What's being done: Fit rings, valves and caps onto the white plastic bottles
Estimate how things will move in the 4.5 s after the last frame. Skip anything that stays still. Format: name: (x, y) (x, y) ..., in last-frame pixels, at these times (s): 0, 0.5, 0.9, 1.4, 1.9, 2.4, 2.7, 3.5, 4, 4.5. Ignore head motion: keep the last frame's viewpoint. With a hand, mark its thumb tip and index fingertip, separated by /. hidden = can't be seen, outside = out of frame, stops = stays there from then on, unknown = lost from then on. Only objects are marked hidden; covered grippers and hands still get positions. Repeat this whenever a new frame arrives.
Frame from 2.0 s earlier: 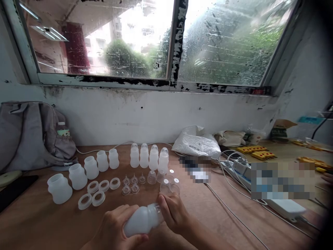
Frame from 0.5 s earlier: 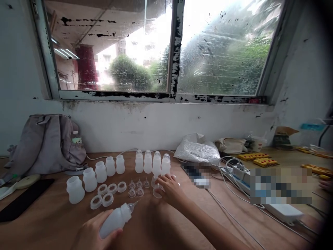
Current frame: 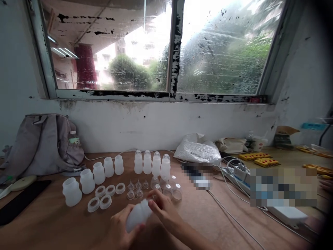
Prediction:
white plastic bottle: (136, 216) (151, 205) (149, 228) (143, 218) (146, 215) (148, 203) (147, 202) (129, 166) stops
white screw ring: (146, 207) (160, 198) (161, 207) (158, 196) (158, 192) (160, 189) (160, 189) (151, 216) (148, 219) (136, 216)
clear silicone nipple: hidden hidden hidden (162, 191) (163, 187) (165, 186) (165, 186) (153, 211) (149, 214) (136, 211)
left hand: (143, 222)/(139, 215) (158, 210)/(152, 206) (155, 203)/(161, 227) (144, 192)/(155, 218) (150, 199)/(155, 207) (152, 215)/(148, 194) (151, 196)/(149, 182) (131, 160)/(129, 155) (141, 207)/(145, 197) (133, 220)/(139, 206)
right hand: (150, 199)/(150, 200) (160, 187)/(162, 196) (158, 193)/(159, 201) (166, 185)/(165, 194) (167, 182)/(166, 186) (168, 180)/(167, 182) (168, 182)/(166, 185) (149, 217)/(151, 211) (151, 212)/(149, 216) (146, 214)/(140, 212)

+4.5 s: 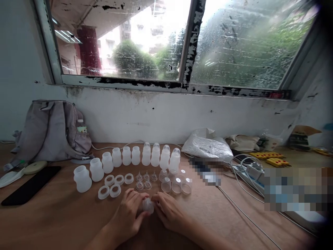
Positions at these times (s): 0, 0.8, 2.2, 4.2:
white plastic bottle: (146, 156) (146, 156) (146, 156) (138, 216)
clear plastic cap: (147, 146) (147, 146) hidden (196, 203)
white screw ring: (148, 206) (126, 193) (126, 189) (128, 192)
white screw ring: (147, 149) (147, 149) hidden (149, 213)
clear silicone nipple: (148, 202) (155, 185) stops
left hand: (145, 211)/(150, 198) (129, 195)/(128, 193) (134, 195)/(132, 175) (143, 230)/(144, 211)
right hand: (157, 206)/(151, 203) (157, 184)/(156, 182) (146, 148)/(147, 141) (197, 206)/(192, 194)

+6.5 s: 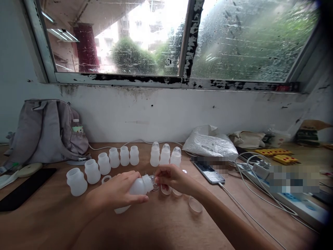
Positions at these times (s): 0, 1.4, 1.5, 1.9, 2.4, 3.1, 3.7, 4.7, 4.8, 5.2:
white plastic bottle: hidden (147, 200) (149, 197) (152, 197) (145, 162) (145, 156) stops
white screw ring: (148, 183) (156, 179) (158, 172) (163, 172) (173, 181) (177, 188) (149, 199) (90, 218) (89, 215) (90, 213)
clear silicone nipple: (155, 181) (160, 173) (161, 167) (165, 166) (172, 175) (175, 182) (151, 191) (136, 202) stops
right hand: (155, 179)/(157, 182) (162, 170)/(160, 172) (164, 167)/(162, 168) (167, 166)/(166, 167) (173, 173)/(172, 176) (174, 180)/(175, 183) (152, 196)/(149, 188) (142, 204)/(142, 199) (143, 202)/(142, 200) (144, 198)/(142, 198)

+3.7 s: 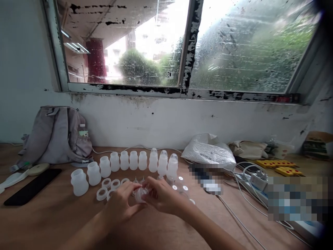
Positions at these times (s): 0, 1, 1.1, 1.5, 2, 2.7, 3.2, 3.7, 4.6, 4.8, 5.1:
white plastic bottle: (153, 162) (153, 162) (153, 162) (153, 162) (153, 162) (146, 171) (153, 180) (136, 193) (131, 185) (137, 173) (137, 170)
clear plastic cap: (154, 151) (154, 151) (154, 151) (154, 151) (154, 151) (156, 157) (159, 170) (170, 167) (177, 209) (174, 211) (174, 211)
white screw ring: (140, 195) (96, 210) (95, 208) (94, 206) hidden hidden (91, 208) stops
white screw ring: (153, 156) (153, 156) (153, 156) (153, 156) (153, 157) (153, 161) (149, 175) (144, 191) (136, 183) (141, 171) (141, 167)
clear silicone nipple: (145, 191) (133, 203) stops
clear silicone nipple: hidden hidden hidden hidden hidden hidden hidden (151, 192) (142, 181) (144, 177) (146, 173)
left hand: (144, 203)/(143, 189) (93, 216)/(97, 204) (93, 214)/(97, 202) (95, 210)/(99, 196) (114, 197)/(115, 188) (136, 185)/(132, 166) (158, 189)/(155, 181) (141, 204)/(138, 196) (133, 195)/(129, 187) (142, 178)/(136, 165) (142, 174)/(136, 163)
right hand: (146, 197)/(144, 190) (139, 206)/(138, 202) (139, 204)/(138, 202) (141, 200)/(139, 200) (152, 154)/(152, 146) (153, 157)/(155, 151) (155, 162)/(161, 174) (165, 163)/(165, 164) (177, 207)/(173, 196) (144, 171)/(144, 171) (138, 165)/(147, 172)

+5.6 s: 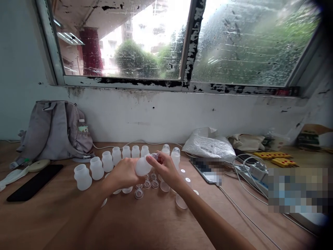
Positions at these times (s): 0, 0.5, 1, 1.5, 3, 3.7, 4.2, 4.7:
white plastic bottle: (140, 169) (128, 181) (132, 176) hidden (130, 147) (142, 163) (153, 157) (153, 157)
white screw ring: (149, 162) (144, 167) (147, 165) (147, 166) (151, 209) stops
clear silicone nipple: (155, 158) (151, 163) (152, 162) (153, 163) (152, 203) (151, 206) stops
left hand: (141, 179)/(142, 174) (134, 193)/(137, 187) (139, 189)/(140, 184) unknown
right hand: (148, 157)/(157, 164) (147, 172)/(144, 164) (152, 156)/(158, 163) (151, 159)/(156, 161) (155, 203)/(151, 202) (153, 157)/(153, 158) (156, 152)/(155, 152) (155, 152)/(154, 148)

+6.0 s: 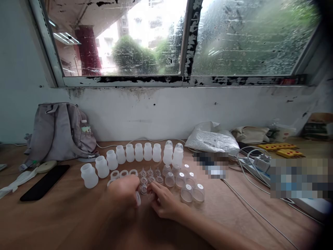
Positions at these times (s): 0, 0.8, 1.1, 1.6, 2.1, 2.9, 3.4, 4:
white plastic bottle with ring and nipple: (168, 153) (168, 153) (165, 154) (168, 152) (162, 150) (166, 169) (146, 153) (137, 152)
clear plastic cap: (169, 144) (169, 144) (168, 144) (168, 144) (168, 144) (171, 158) (170, 169) (172, 196)
white screw ring: (137, 199) (120, 196) (119, 196) hidden hidden hidden (121, 195) (121, 195)
clear silicone nipple: (151, 195) (153, 189) stops
left hand: (136, 207)/(135, 197) (120, 203)/(115, 194) (122, 197)/(120, 190) (154, 166)/(150, 162) (166, 165)/(156, 150) (174, 182)/(165, 183) (149, 164)/(137, 161) (142, 160)/(131, 159)
right hand: (155, 201)/(148, 194) (155, 186)/(154, 181) (168, 147)/(168, 141) (168, 150)/(166, 146) (170, 142)/(171, 139) (169, 145)/(169, 155) (165, 167)/(167, 167) (172, 197)/(167, 190)

